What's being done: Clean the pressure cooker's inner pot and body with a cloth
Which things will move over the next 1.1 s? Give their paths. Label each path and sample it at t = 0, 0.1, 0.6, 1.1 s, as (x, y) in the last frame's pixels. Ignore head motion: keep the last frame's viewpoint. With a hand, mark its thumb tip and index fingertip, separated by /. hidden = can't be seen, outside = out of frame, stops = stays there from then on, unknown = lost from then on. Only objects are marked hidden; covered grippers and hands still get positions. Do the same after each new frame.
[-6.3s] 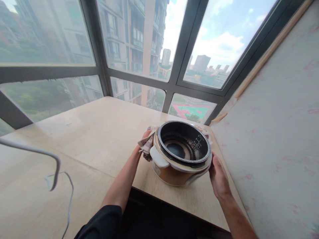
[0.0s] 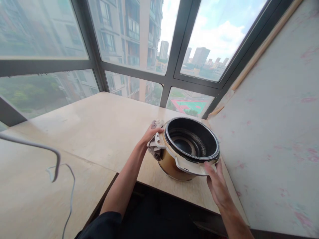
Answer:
gold and white pressure cooker body: (188, 149) (190, 149) (186, 146) (183, 144)
grey and beige cloth: (156, 141) (157, 142) (161, 159) (152, 155)
left hand: (165, 128)/(161, 126) (163, 130)/(160, 126) (162, 146)/(153, 140) (151, 147)/(144, 139)
right hand: (205, 161)/(211, 149) (205, 161)/(210, 148) (210, 148)/(205, 139) (207, 139)/(203, 135)

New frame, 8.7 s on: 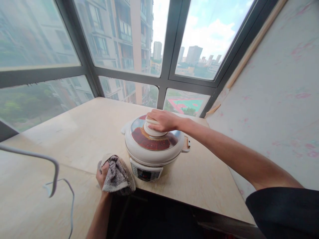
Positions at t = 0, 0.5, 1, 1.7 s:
grey and beige cloth: hidden hidden (220, 191) (223, 170)
right hand: (148, 126)/(148, 121) (188, 142)/(182, 127) (217, 198)/(219, 170) (223, 174)/(229, 168)

